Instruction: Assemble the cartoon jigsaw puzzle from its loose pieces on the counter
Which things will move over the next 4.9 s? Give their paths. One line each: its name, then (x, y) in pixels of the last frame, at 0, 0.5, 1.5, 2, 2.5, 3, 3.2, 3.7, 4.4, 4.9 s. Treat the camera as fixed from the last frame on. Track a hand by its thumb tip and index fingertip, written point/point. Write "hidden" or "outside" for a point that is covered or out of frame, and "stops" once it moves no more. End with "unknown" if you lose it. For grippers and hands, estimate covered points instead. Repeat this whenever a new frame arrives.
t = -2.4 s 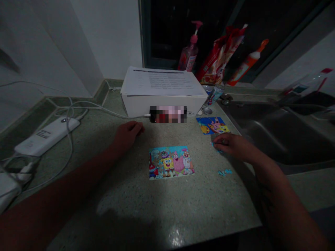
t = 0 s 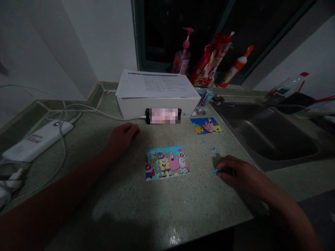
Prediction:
turquoise patterned jigsaw piece: (215, 171) (214, 171) (199, 166) (169, 146) (182, 142) (186, 141) stops
right hand: (220, 174)/(217, 173) (219, 173)/(216, 172) (202, 168)/(202, 169) (174, 150)/(169, 148) (184, 144)/(180, 143) (189, 141)/(185, 140) (190, 141)/(185, 141) (191, 141)/(188, 142) (189, 143)/(187, 143) (189, 143)/(183, 141)

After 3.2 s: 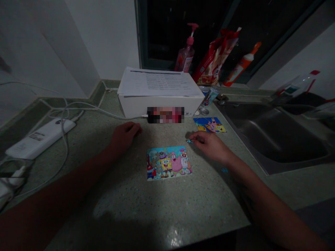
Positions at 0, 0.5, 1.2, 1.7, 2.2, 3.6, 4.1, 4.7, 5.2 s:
right hand: (192, 141)/(187, 141) (194, 141)/(190, 142) (192, 143)/(190, 143) (192, 143)/(185, 140) (192, 142)/(189, 143) (212, 130)/(209, 132) (223, 145)/(220, 147) (224, 153)/(222, 155) (230, 173)/(226, 170)

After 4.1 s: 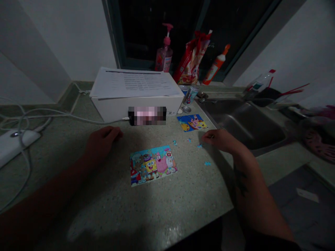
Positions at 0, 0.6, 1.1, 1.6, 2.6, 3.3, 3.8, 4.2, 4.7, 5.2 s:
light blue jigsaw piece: (208, 164) (208, 164) (208, 164) (204, 162) (203, 164) (203, 164) (204, 163) (189, 162) (150, 162) (146, 165)
right hand: (205, 140)/(202, 142) (206, 147)/(204, 150) (212, 165)/(209, 163) (207, 162)/(206, 161) (205, 167)/(202, 163) (206, 167)/(202, 163) (205, 167)/(206, 165) (188, 163)/(187, 162) (151, 159)/(149, 160) (146, 163)/(145, 165)

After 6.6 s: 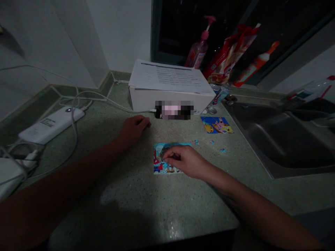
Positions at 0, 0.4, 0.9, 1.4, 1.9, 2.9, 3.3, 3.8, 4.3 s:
right hand: (165, 161)/(162, 162) (165, 161)/(162, 162) (165, 160)/(162, 162) (166, 158)/(162, 160) (167, 161)/(165, 165) (203, 134)/(200, 137) (206, 136)/(203, 138) (202, 140)/(199, 141) (203, 139)/(200, 142)

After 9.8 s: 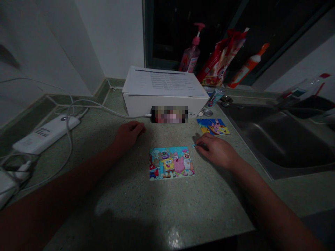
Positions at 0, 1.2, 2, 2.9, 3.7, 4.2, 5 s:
small blue jigsaw piece: hidden hidden hidden (208, 145) (208, 145) (210, 144) (202, 149)
right hand: (198, 146)/(196, 147) (199, 147)/(197, 150) (198, 148)/(196, 150) (214, 138)/(212, 139) (225, 152)/(221, 154) (214, 145)/(212, 146) (205, 150)/(199, 150)

